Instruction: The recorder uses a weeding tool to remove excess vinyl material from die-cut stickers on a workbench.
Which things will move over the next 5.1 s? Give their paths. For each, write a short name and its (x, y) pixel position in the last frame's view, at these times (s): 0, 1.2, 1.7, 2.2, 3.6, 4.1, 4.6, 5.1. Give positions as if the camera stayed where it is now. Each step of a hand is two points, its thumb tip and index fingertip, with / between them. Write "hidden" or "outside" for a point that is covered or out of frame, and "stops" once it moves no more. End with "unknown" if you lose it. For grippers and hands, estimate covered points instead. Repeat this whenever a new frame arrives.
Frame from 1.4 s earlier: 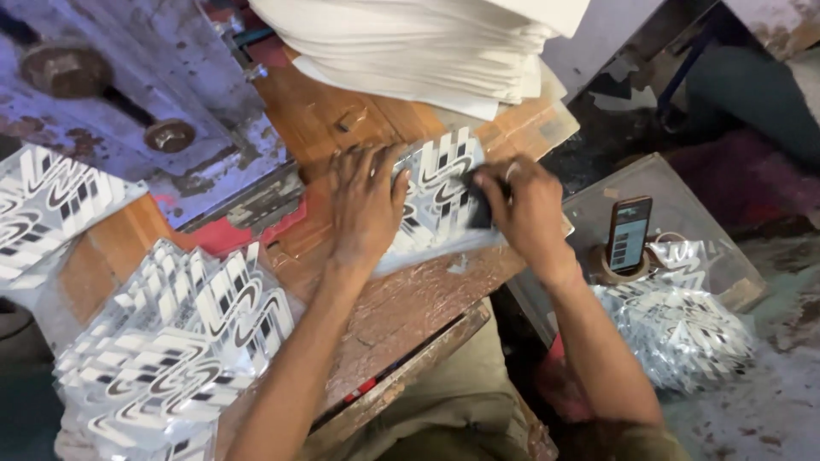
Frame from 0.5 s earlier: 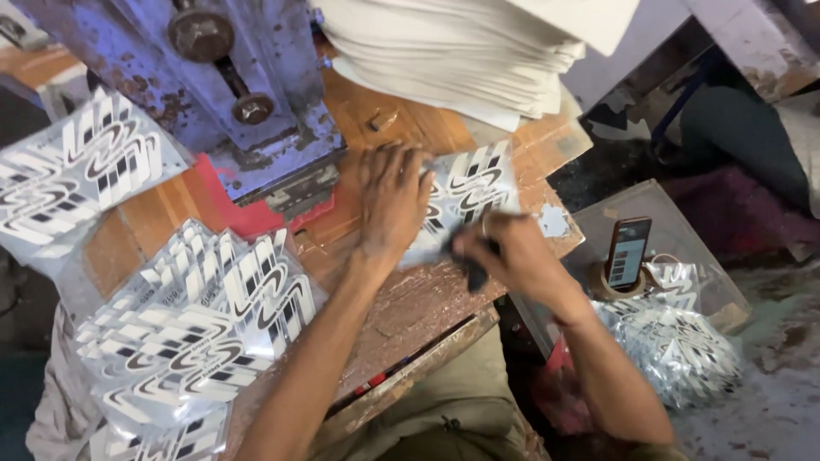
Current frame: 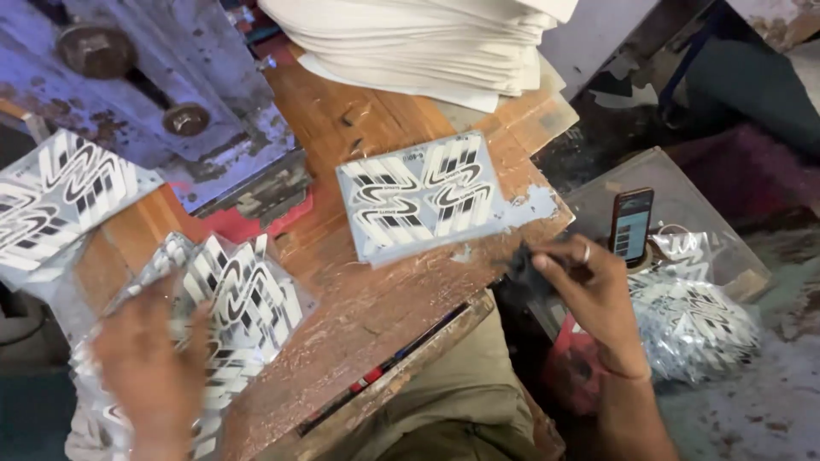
black cloth and weeding tool: (527, 273) (430, 170) (508, 312) (489, 191) (436, 198) (550, 324) (513, 309) (521, 321)
black and white sticker sheet: (211, 327) (424, 189) (424, 189) hidden hidden hidden hidden hidden
black and white sticker sheet: hidden (195, 325) (314, 275) (425, 195) (425, 195) (425, 195) hidden hidden
black and white sticker sheet: hidden hidden hidden (200, 324) (200, 324) (252, 310) (423, 193) (392, 165)
left hand: (210, 305)/(176, 277) (417, 164)/(410, 142) (278, 260)/(283, 237) (421, 165)/(391, 121) (402, 162)/(404, 144) (218, 286)/(217, 265) (402, 185)/(364, 125) (353, 203)/(338, 198)
right hand: (539, 263)/(537, 251) (432, 146)/(445, 150) (515, 300)/(511, 288) (480, 176)/(488, 168) (424, 184)/(435, 183) (557, 313)/(553, 304) (517, 306)/(514, 292) (526, 307)/(524, 295)

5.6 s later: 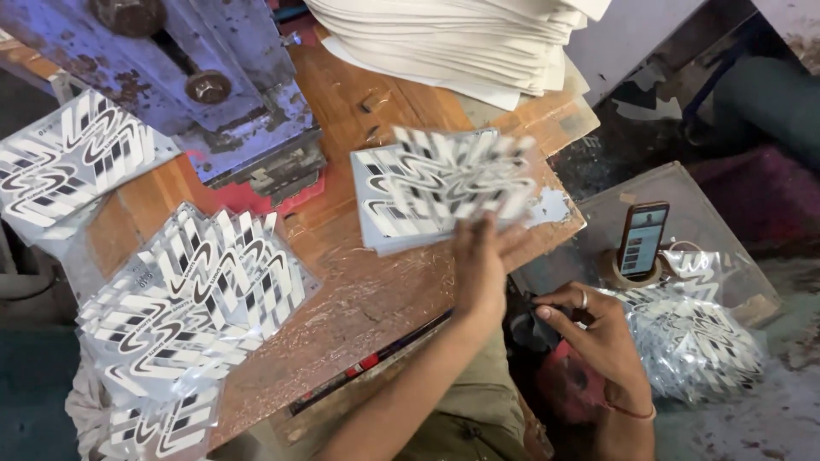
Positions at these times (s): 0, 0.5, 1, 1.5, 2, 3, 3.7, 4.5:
black cloth and weeding tool: (529, 323) (567, 298) (499, 220) (446, 169) (513, 264) (514, 216) (494, 185) (439, 184)
black and white sticker sheet: (461, 179) (434, 194) (434, 194) (434, 194) (434, 194) hidden hidden hidden
black and white sticker sheet: (202, 307) (202, 307) (202, 307) (202, 307) (202, 307) (432, 186) stops
left hand: (485, 209)/(491, 193) (498, 306)/(477, 245) (449, 261)/(439, 145) (451, 223)/(418, 142) (441, 230)/(416, 150) (415, 199)/(386, 139) (430, 182)/(406, 136) (420, 187)/(414, 132)
right hand: (541, 313)/(539, 301) (572, 291)/(569, 284) (495, 202)/(502, 194) (438, 156)/(440, 152) (505, 256)/(506, 248) (519, 225)/(519, 197) (500, 180)/(509, 173) (437, 180)/(444, 170)

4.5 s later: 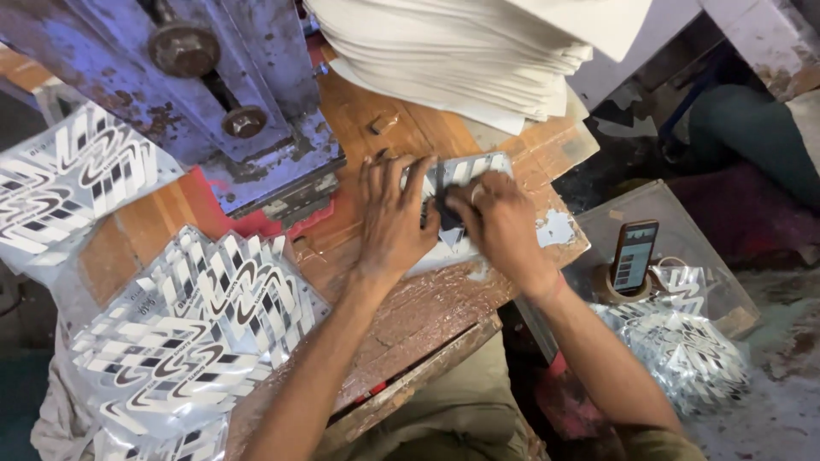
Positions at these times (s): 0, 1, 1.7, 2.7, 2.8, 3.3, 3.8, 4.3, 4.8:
black cloth and weeding tool: (451, 207) (529, 232) (479, 256) (533, 319) (534, 295) (495, 239) (460, 234) (436, 282) (528, 285)
black and white sticker sheet: (205, 339) (449, 206) (454, 204) (454, 204) (454, 204) hidden hidden hidden hidden
black and white sticker sheet: hidden (223, 333) (223, 333) (231, 317) (225, 316) (442, 211) stops
left hand: (431, 210)/(426, 155) (399, 255)/(378, 203) (435, 185)/(426, 160) (215, 312)/(211, 296) (222, 310)/(202, 283) (443, 178)/(432, 148) (434, 181)/(437, 158) (426, 186)/(423, 171) (266, 311)/(240, 277)
right hand: (450, 203)/(456, 193) (527, 232)/(536, 217) (490, 253)/(491, 246) (544, 327)/(545, 308) (553, 300)/(560, 288) (508, 237)/(508, 226) (468, 231)/(473, 225) (447, 289)/(438, 281) (540, 285)/(546, 273)

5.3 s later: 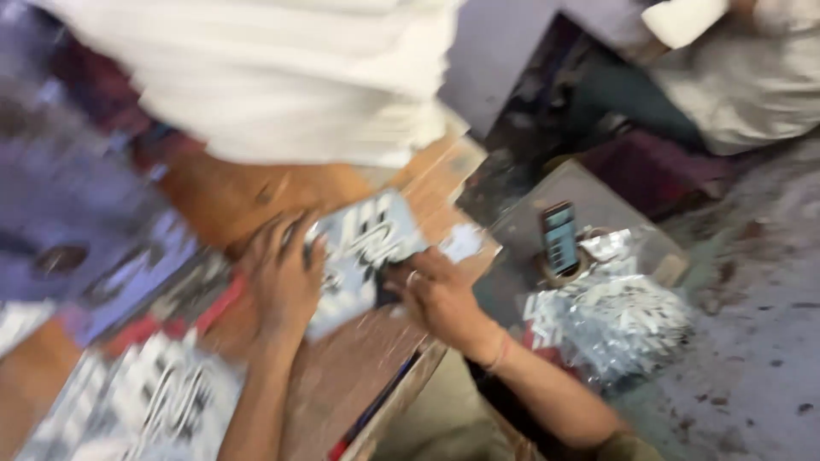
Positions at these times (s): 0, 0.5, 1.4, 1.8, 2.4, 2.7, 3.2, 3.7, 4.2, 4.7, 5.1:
black cloth and weeding tool: (389, 280) (406, 338) (335, 216) (419, 373) (397, 238) (385, 286) (353, 273) (354, 316) (444, 300) (388, 276) (333, 233)
black and white sticker sheet: hidden hidden outside (337, 283) (343, 256) (343, 256) (343, 256) (343, 256) (343, 256) hidden hidden
black and white sticker sheet: hidden hidden hidden outside outside outside outside outside (134, 445) (339, 263) (339, 263)
left hand: (324, 239)/(312, 212) (320, 247)/(310, 223) (316, 237)/(305, 220) (296, 282)/(289, 271) (331, 247)/(292, 209) (341, 243)/(305, 202) (338, 243)/(312, 204) (332, 249)/(311, 206) (124, 424)/(96, 406) (328, 237)/(299, 208) (311, 244)/(306, 216)
right hand: (401, 280)/(397, 268) (410, 336)/(409, 323) (337, 209)/(340, 204) (421, 370)/(412, 359) (394, 238)/(398, 228) (392, 283)/(388, 271) (358, 263)/(357, 254) (372, 307)/(367, 296) (458, 300)/(457, 287) (397, 279)/(391, 265) (337, 229)/(354, 226)

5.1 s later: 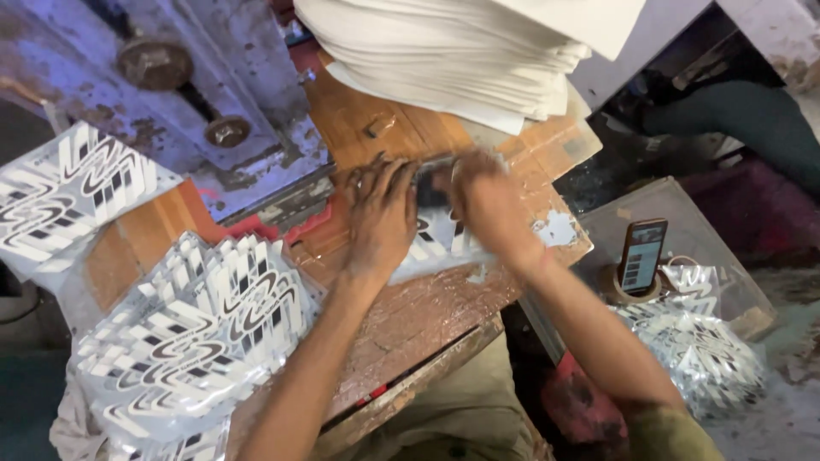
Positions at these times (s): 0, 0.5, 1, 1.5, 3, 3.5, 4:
black cloth and weeding tool: (433, 187) (479, 311) (522, 290) (490, 212) (497, 308) (796, 183) (781, 191)
black and white sticker sheet: (211, 339) (211, 339) (237, 333) (447, 229) stops
left hand: (411, 192)/(414, 163) (415, 193)/(418, 162) (216, 325)/(217, 301) (428, 184)/(416, 154) unknown
right hand: (439, 184)/(455, 185) (487, 308)/(480, 294) (530, 291)/(530, 274) (494, 208)/(499, 195) (512, 311)/(507, 303) (799, 181)/outside (776, 183)/outside

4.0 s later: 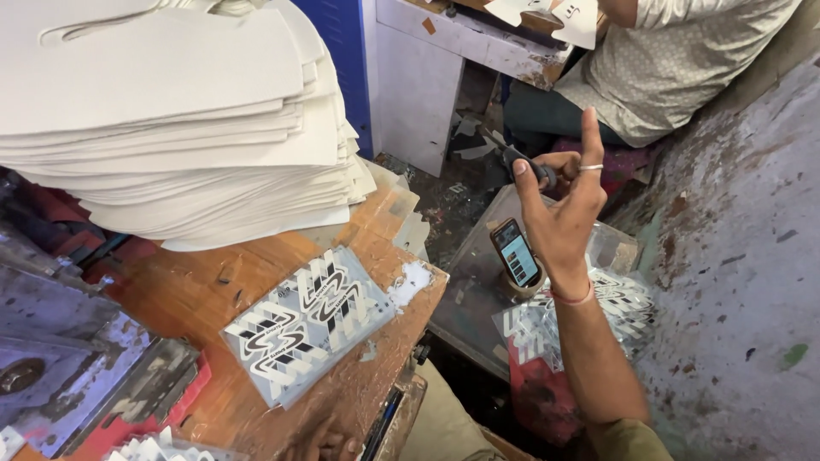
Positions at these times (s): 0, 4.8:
black cloth and weeding tool: (525, 166) (423, 280)
right hand: (521, 162)/(591, 115) (440, 273)/(450, 230)

